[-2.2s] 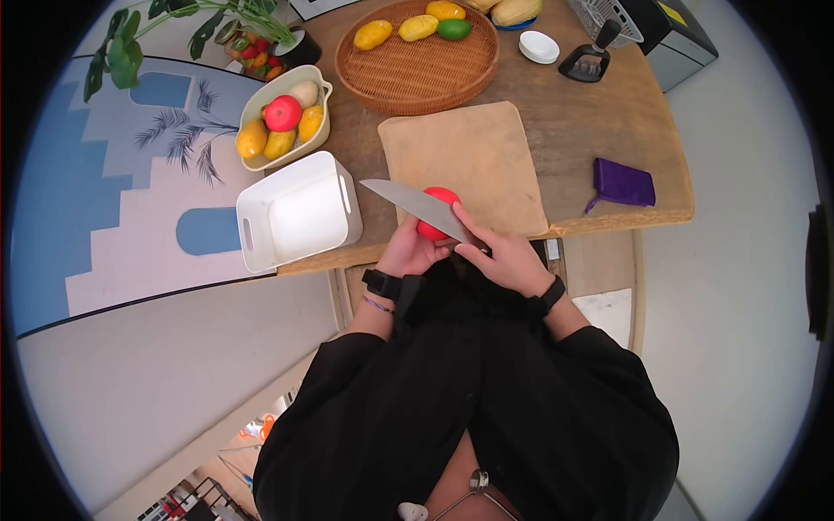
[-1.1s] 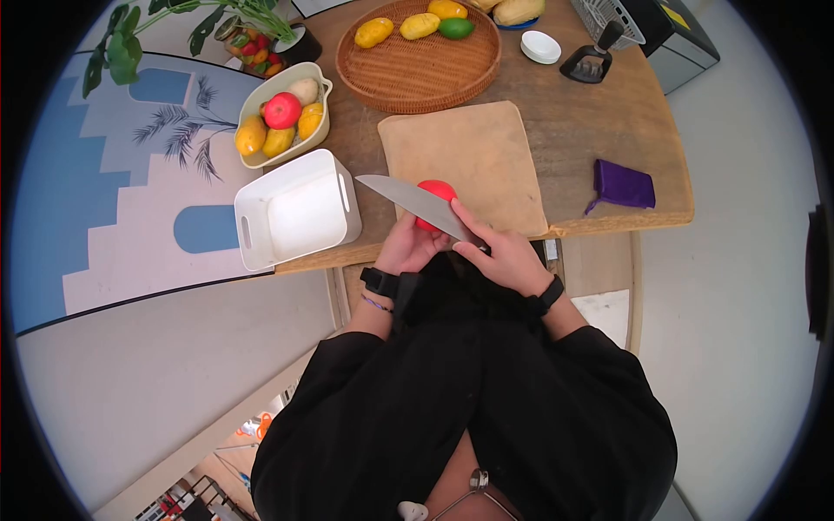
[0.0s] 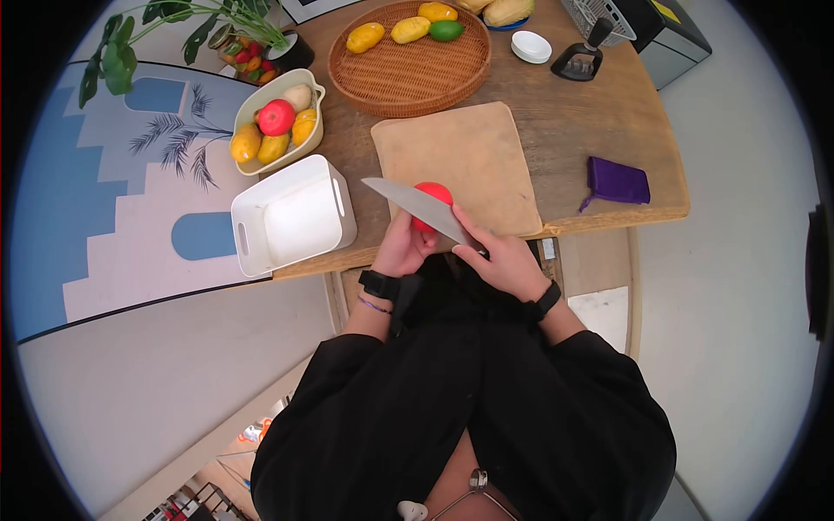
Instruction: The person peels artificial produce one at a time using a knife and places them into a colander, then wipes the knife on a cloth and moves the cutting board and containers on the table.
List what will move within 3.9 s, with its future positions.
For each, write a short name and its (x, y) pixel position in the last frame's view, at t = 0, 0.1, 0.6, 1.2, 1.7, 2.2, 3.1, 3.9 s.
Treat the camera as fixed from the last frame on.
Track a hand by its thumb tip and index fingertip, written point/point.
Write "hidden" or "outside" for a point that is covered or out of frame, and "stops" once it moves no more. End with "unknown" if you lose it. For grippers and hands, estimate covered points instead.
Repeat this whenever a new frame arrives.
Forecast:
left hand: (401, 196)/(434, 199) (402, 196)/(434, 199) (413, 201)/(432, 197) (436, 226)/(433, 198) (430, 221)/(429, 195) (440, 235)/(438, 199) (439, 238)/(433, 194) (421, 214)/(433, 194)

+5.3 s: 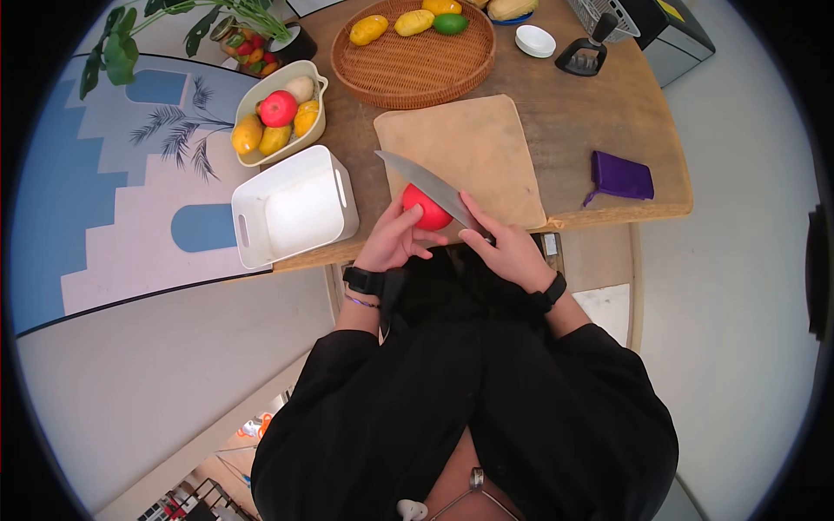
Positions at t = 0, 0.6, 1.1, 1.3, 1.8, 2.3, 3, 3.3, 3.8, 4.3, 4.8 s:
kitchen knife: (438, 191) (436, 190) (431, 200) (443, 186) (437, 193) (439, 191) (446, 187) (453, 184) (444, 182) (463, 176) (436, 191)
red artificial apple: (427, 206) (436, 213) (434, 205) (435, 210) (432, 204) (431, 213) (419, 204) (416, 210) (417, 204) (426, 202) (418, 190)
left hand: (413, 205)/(425, 185) (436, 227)/(436, 194) (408, 188)/(433, 181) (408, 192)/(443, 192) (409, 186)/(439, 188) (409, 189)/(439, 199) (393, 186)/(431, 189) (385, 190)/(427, 178) (395, 203)/(413, 173) (434, 228)/(415, 176) (422, 208)/(410, 169)
right hand: (463, 238)/(463, 194) (463, 236)/(462, 192) (461, 241)/(460, 196) (467, 235)/(468, 190) (464, 239)/(464, 194) (464, 234)/(465, 192) (472, 233)/(474, 189) (471, 229)/(476, 187) (468, 235)/(470, 190) (479, 225)/(482, 184) (471, 236)/(471, 190)

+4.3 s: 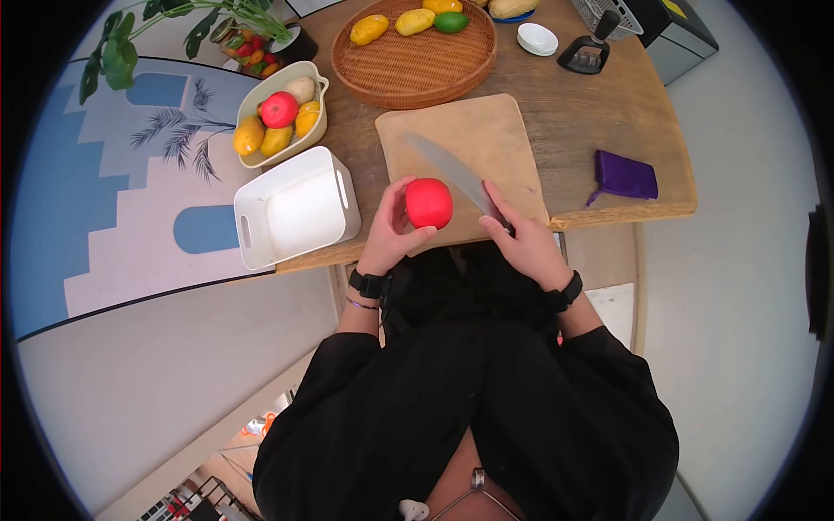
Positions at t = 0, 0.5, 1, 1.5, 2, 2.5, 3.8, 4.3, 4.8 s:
kitchen knife: (464, 177) (437, 193) (431, 184) (463, 171) (461, 174) (473, 163) (441, 211) (433, 223) (457, 180)
red artificial apple: (427, 203) (419, 191) (415, 185) (406, 188) (406, 187) (407, 196) (430, 200) (421, 235) (433, 212)
left hand: (435, 229)/(416, 177) (423, 210)/(411, 170) (390, 182)/(412, 164) (381, 179)/(424, 172) (381, 179)/(426, 178) (374, 180)/(437, 184) (395, 181)/(458, 187) (382, 192)/(451, 225) (399, 198)/(435, 183)
right hand: (481, 226)/(483, 185) (472, 237)/(472, 191) (463, 230)/(468, 182) (472, 223)/(481, 175) (483, 216)/(489, 171) (492, 211)/(500, 168) (481, 240)/(478, 192) (482, 253)/(470, 204) (484, 237)/(483, 189)

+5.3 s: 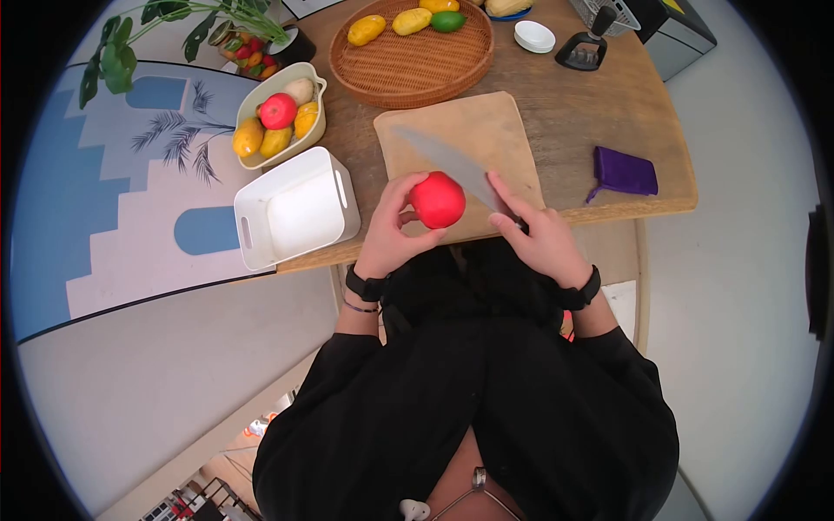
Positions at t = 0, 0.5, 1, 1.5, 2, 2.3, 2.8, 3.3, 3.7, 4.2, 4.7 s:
kitchen knife: (464, 171) (467, 169) (458, 162) (454, 152) (425, 192) (426, 196) (445, 183) (444, 180) (445, 182) (440, 189) (463, 166)
red artificial apple: (437, 201) (426, 187) (412, 182) (422, 192) (427, 188) (421, 191) (427, 201) (420, 197) (409, 191) (402, 191) (414, 197)
left hand: (442, 233)/(422, 173) (440, 218)/(414, 164) (401, 192)/(408, 165) (398, 200)/(418, 168) (438, 214)/(414, 163) (438, 213)/(410, 163) (442, 229)/(419, 170) (437, 223)/(409, 168) (381, 182)/(414, 170) (372, 180)/(419, 175) (378, 183)/(432, 175)
right hand: (493, 222)/(490, 176) (491, 218)/(492, 173) (483, 221)/(487, 169) (472, 212)/(481, 164) (461, 238)/(459, 187) (462, 242)/(457, 191) (478, 231)/(476, 184) (477, 227)/(478, 181) (468, 233)/(470, 186) (473, 235)/(475, 184) (483, 218)/(488, 173)

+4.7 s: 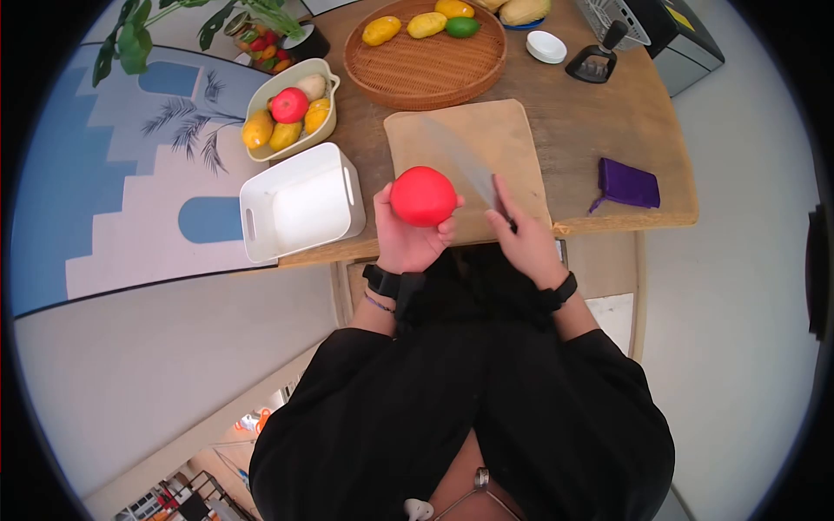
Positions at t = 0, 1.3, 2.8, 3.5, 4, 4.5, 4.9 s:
kitchen knife: (472, 169) (503, 197) (580, 164) (581, 164) (499, 180) (459, 190) (461, 183)
red artificial apple: (422, 197) (287, 128) (287, 135) stops
green artificial lime: (461, 26) (461, 26) (473, 24) (487, 170) (465, 189) (447, 205) (442, 200)
left hand: (388, 181)/(441, 176) (310, 124)/(271, 127) (472, 33)/(468, 10) (495, 185)/(482, 155) (481, 209)/(468, 174) (453, 214)/(436, 183) (458, 209)/(433, 180)
right hand: (489, 222)/(496, 178) (517, 244)/(526, 201) (582, 199)/(584, 177) (584, 196)/(585, 176) (525, 227)/(530, 186) (480, 236)/(483, 193) (478, 231)/(483, 188)

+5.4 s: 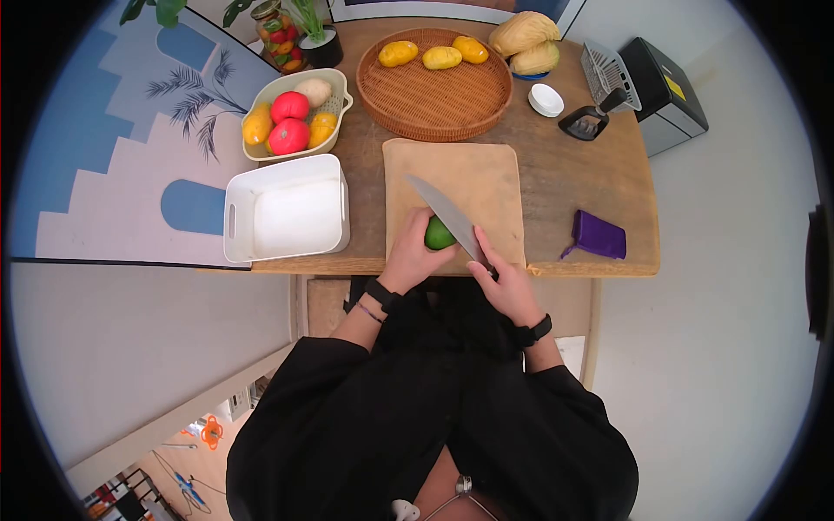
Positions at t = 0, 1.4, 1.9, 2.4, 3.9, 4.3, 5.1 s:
kitchen knife: (455, 221) (477, 227) (480, 210) (447, 234) (457, 218) stops
green artificial lime: (440, 232) (441, 220) (428, 215) (439, 207) (450, 228) (451, 232) (451, 238)
left hand: (455, 245)/(436, 211) (458, 232)/(437, 197) (412, 196)/(441, 204) (412, 196)/(441, 200) (459, 239)/(454, 211) (458, 237)/(455, 210) (469, 257)/(451, 211)
right hand: (471, 267)/(479, 227) (496, 270)/(502, 230) (488, 258)/(499, 219) (469, 276)/(475, 232) (470, 267)/(481, 223) stops

